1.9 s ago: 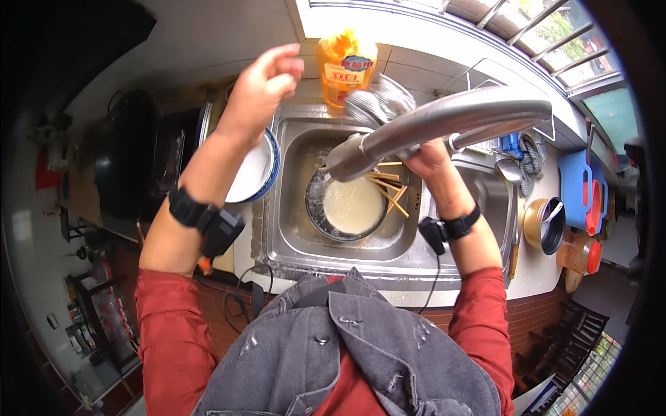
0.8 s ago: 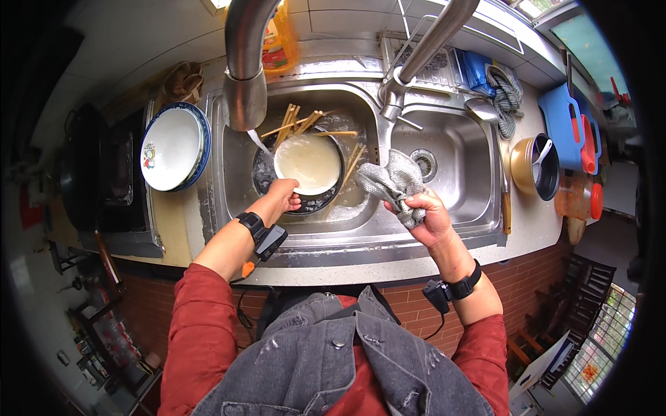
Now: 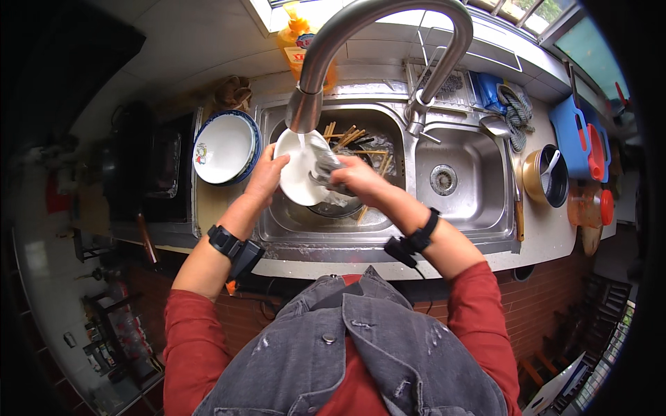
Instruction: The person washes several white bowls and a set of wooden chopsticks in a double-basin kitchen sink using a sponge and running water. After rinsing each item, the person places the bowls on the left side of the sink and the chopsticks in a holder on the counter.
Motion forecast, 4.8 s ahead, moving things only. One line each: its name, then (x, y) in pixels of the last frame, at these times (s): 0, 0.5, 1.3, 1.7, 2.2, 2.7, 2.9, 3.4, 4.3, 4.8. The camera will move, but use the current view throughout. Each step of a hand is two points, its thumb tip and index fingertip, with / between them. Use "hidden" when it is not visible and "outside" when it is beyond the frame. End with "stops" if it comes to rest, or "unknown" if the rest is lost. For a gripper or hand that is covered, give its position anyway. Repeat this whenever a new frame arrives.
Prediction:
gray dishcloth: (326, 168) (298, 157) (410, 156) (340, 150) (303, 167) (314, 169) (297, 158) (318, 177) (350, 137) (344, 138)
white bowl: (304, 166) (310, 148) (332, 152) (328, 153) (309, 151) (306, 164) (309, 153) (307, 162) (306, 158) (324, 173)
left hand: (289, 156)/(285, 149) (285, 146)/(298, 142) (302, 152)/(320, 149) (299, 148)/(315, 142) (288, 143)/(300, 139) (295, 150)/(311, 154) (282, 142)/(290, 139) (299, 154)/(311, 158) (301, 160)/(308, 151) (321, 193)/(332, 176)
right hand: (323, 180)/(316, 170) (313, 185)/(310, 173) (424, 147)/(416, 149) (351, 143)/(344, 141) (317, 184)/(312, 175) (324, 193)/(306, 182) (308, 189)/(299, 174) (325, 199)/(314, 190) (352, 153)/(350, 142) (329, 135)/(323, 145)

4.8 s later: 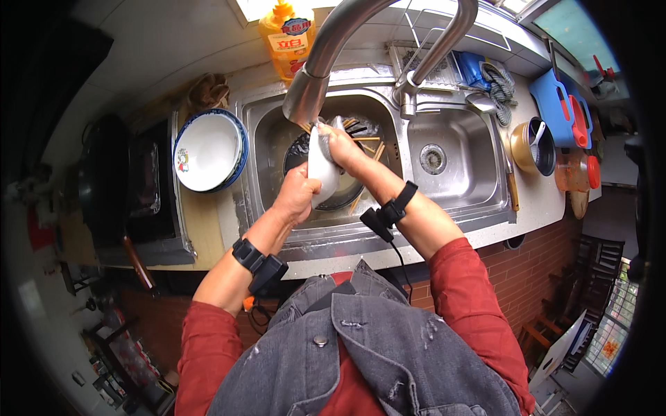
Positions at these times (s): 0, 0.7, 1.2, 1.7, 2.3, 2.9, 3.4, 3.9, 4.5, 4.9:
gray dishcloth: (334, 127) (357, 141) (339, 139) (352, 141) (352, 117) (361, 137) (331, 116) (352, 153) (373, 192) (385, 160)
white bowl: (322, 164) (324, 154) (330, 175) (318, 157) (312, 151) (311, 150) (338, 185) (340, 128) (344, 143) (317, 144)
left hand: (319, 186)/(328, 167) (311, 186)/(319, 162) (307, 180)/(323, 167) (284, 172)/(299, 147) (319, 163)/(324, 147) (314, 168)/(318, 145) (321, 181)/(334, 160) (346, 157)/(351, 149) (313, 136)/(298, 111) (292, 146)/(303, 144)
right hand: (319, 124)/(312, 136) (340, 120)/(316, 130) (324, 133)/(323, 142) (340, 114)/(323, 111) (305, 137)/(304, 128) (328, 146)/(330, 129) (313, 157)/(300, 146) (365, 143)/(330, 141) (363, 160)/(359, 152) (379, 106)/(373, 122)

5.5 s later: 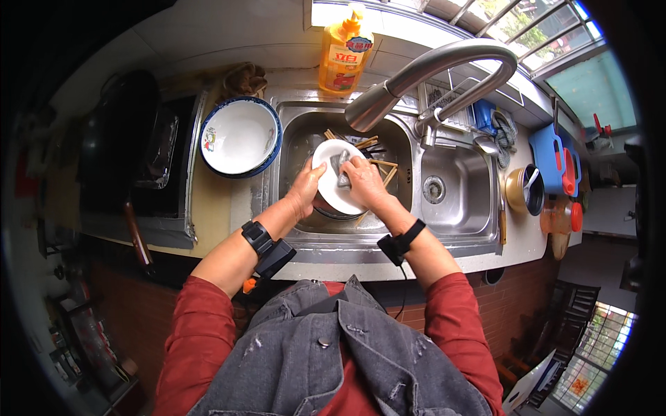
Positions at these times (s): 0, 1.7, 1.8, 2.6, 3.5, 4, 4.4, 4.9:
gray dishcloth: (341, 166) (340, 196) (342, 198) (334, 180) (337, 181) (327, 164) (330, 171) (325, 179)
white bowl: (340, 177) (240, 134) stops
white bowl with dark rim: hidden (334, 191) (341, 186) (337, 176) (333, 181) (331, 168) (336, 176) (332, 176)
left hand: (326, 163)/(329, 155) (337, 183)/(318, 185) (331, 182)/(318, 175) (317, 164)/(317, 161) (328, 175)/(320, 172) (319, 166)/(300, 154) (323, 171)/(313, 162) (312, 162)/(312, 161)
right hand: (347, 183)/(341, 170) (337, 201)/(338, 201) (332, 208)/(329, 205) (334, 207)/(333, 201) (340, 208)/(331, 199) (333, 193)/(333, 192) (332, 213)/(325, 195) (332, 219)/(322, 201)

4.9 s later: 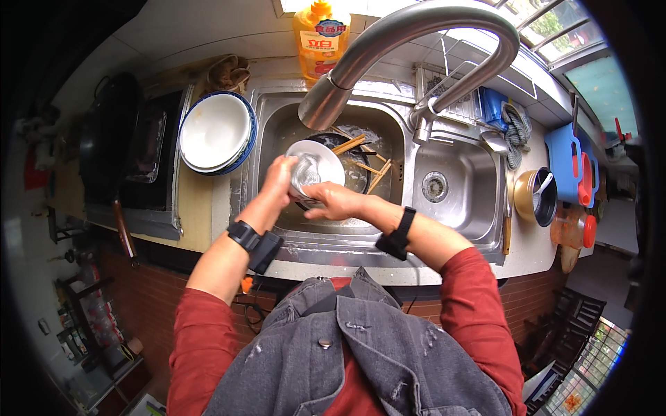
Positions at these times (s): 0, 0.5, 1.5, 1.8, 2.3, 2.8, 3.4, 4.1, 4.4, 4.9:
gray dishcloth: (305, 175) (315, 162) (334, 137) (310, 137) (357, 124) hidden hidden (337, 145) (301, 135) (342, 171)
white bowl with dark rim: (315, 171) (323, 170) (337, 175) (324, 167) (333, 152) (333, 166) (327, 161) (307, 125) (315, 123) (336, 128)
left hand: (293, 157)/(296, 154) (288, 152)/(305, 155) (335, 176)/(340, 170) (330, 168)/(333, 162) (322, 160)/(330, 152) (312, 165)/(323, 169) (306, 151)/(315, 151) (283, 121)/(294, 120) (300, 125)/(307, 123) (310, 127)/(320, 120)
right hand: (310, 218)/(301, 197) (351, 141)/(334, 142) (338, 135)/(325, 131) (322, 135)/(319, 131) (349, 118)/(328, 121) (347, 126)/(336, 130) (323, 123)/(321, 123) (343, 142)/(336, 125) (309, 143)/(305, 130) (371, 124)/(341, 115)

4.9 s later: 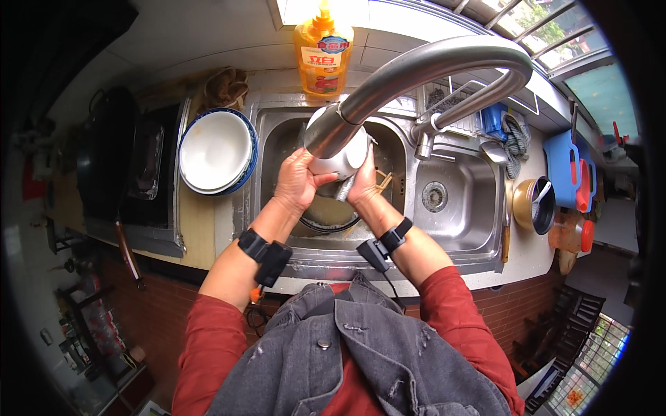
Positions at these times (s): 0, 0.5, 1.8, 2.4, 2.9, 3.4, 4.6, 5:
gray dishcloth: (344, 188) (343, 196) (364, 163) (345, 183) (327, 193) (320, 194) (321, 183) (311, 174)
white bowl with dark rim: (338, 146) (345, 144) (315, 175) (212, 142) stops
left hand: (313, 147)/(322, 139) (347, 180)/(336, 178) (300, 167)/(292, 142) (203, 163)/(211, 150) (179, 177)/(176, 160) (236, 197)/(247, 189) (302, 176)/(304, 173) (295, 165)/(303, 161)
right hand: (373, 140)/(342, 131) (348, 160)/(342, 159) (358, 190)/(346, 190) (325, 215)/(329, 198) (321, 213)/(324, 211) (323, 198)/(328, 194) (326, 199)/(324, 185) (313, 202)/(308, 186)

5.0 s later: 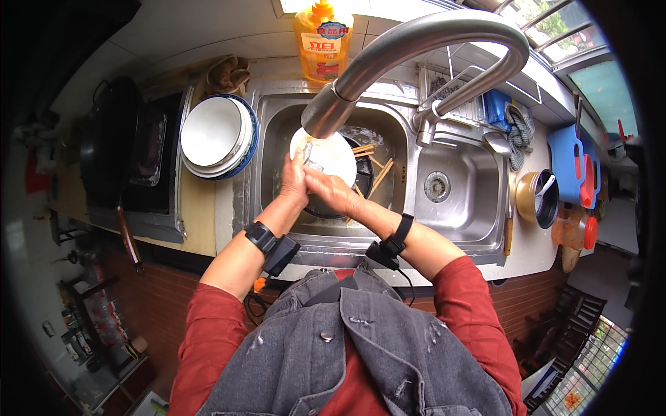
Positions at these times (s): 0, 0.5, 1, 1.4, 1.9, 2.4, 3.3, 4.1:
gray dishcloth: (311, 159) (314, 167) (312, 162) (316, 175) (324, 161) (317, 170) (360, 179) hidden
white bowl: (324, 159) (317, 159) (318, 144) (329, 148) (321, 155) (329, 145) (326, 163) (338, 172)
left hand: (296, 151)/(304, 148) (292, 144)/(303, 143) (295, 137)/(298, 130) (288, 135)/(293, 130) (310, 142)/(322, 147) (293, 129)/(296, 124) (300, 151)/(313, 149) (336, 179)/(344, 170)
right hand: (313, 187)/(308, 171) (329, 197)/(309, 182) (331, 180)/(316, 165) (331, 179)/(319, 158) (339, 186)/(320, 170) (328, 179)/(320, 159) (361, 143)/(347, 145) (329, 128)/(324, 137)

